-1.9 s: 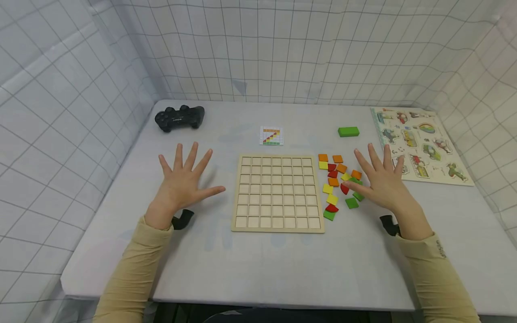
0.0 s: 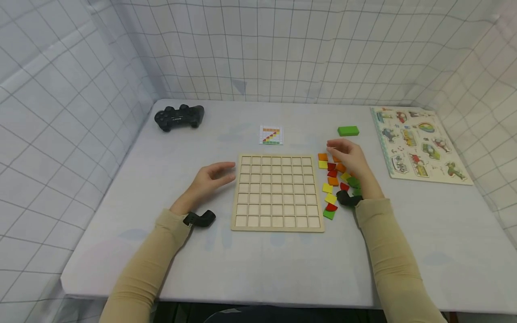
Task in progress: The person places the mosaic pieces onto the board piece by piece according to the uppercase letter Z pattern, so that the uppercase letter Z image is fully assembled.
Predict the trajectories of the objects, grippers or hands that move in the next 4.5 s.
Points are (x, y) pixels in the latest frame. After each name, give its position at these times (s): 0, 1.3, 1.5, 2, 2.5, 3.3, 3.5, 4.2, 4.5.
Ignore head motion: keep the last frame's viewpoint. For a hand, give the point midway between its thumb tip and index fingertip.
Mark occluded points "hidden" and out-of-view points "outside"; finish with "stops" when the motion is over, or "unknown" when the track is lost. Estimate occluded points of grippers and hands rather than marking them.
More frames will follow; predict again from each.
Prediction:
orange square tile: (322, 157) (322, 157) (322, 157) (323, 157) (324, 157) (320, 152) (314, 148) (262, 155) (255, 164)
left hand: (226, 170) (231, 180) stops
right hand: (319, 146) (315, 155) (315, 155) (314, 157) (313, 157) (312, 151) (305, 147) (256, 151) (248, 159)

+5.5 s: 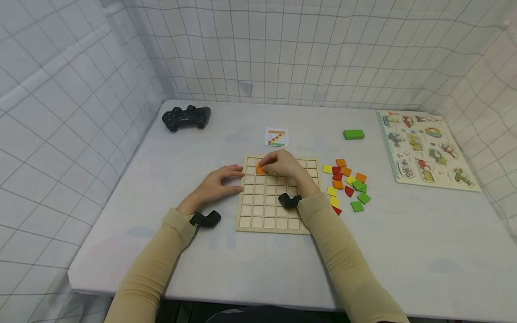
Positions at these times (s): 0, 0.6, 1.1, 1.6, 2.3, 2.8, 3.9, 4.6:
right hand: (252, 166) (265, 159) (305, 142) (331, 143) (335, 150) (335, 154) (334, 159) (333, 159)

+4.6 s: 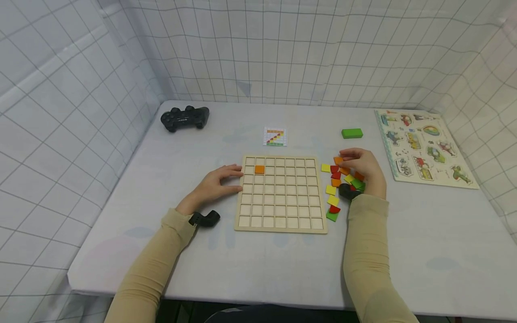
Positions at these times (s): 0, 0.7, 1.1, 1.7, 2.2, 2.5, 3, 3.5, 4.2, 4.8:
orange square tile: (338, 161) (340, 159) (339, 156) (318, 138) (280, 150) (270, 162) (270, 169) stops
right hand: (332, 158) (330, 159) (329, 156) (310, 137) (273, 149) (263, 160) (262, 166) (263, 167) (280, 159) (317, 146)

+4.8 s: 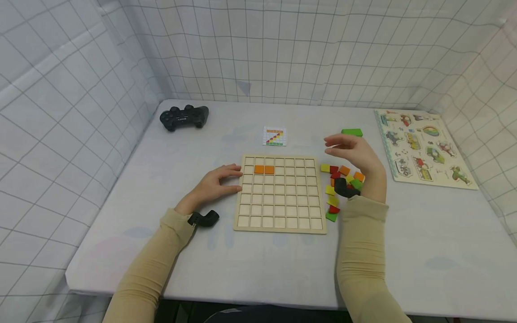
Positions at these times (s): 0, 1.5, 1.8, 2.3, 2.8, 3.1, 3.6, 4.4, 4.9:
orange square tile: (344, 170) (344, 170) (344, 170) (344, 170) (343, 168) (342, 166) (342, 164) (335, 157) (307, 152)
right hand: (317, 146) (337, 157) (336, 160) (334, 165) (333, 165) (332, 164) (330, 163) (324, 156) (298, 150)

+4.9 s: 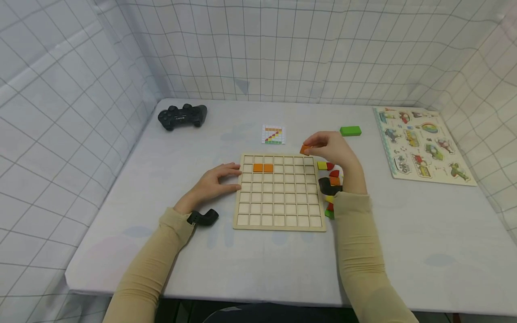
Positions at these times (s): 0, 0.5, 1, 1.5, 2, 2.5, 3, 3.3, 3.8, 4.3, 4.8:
orange square tile: (305, 150) (283, 160) (278, 167) stops
right hand: (297, 148) (276, 158) (271, 164) (271, 163) (282, 154) (312, 143) (342, 147) (349, 151) (347, 158) (347, 162) (348, 164)

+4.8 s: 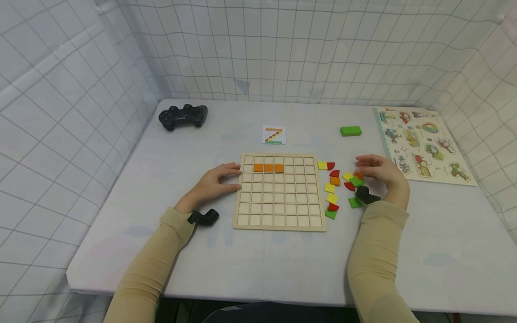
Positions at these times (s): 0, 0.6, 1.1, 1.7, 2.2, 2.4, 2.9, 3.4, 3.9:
orange square tile: (359, 175) (359, 174) (359, 175) (360, 175) (360, 177) (360, 177) (360, 176) (358, 173) (339, 152)
right hand: (348, 164) (349, 170) (349, 172) (350, 173) (349, 173) (349, 173) (349, 173) (347, 172) (331, 153)

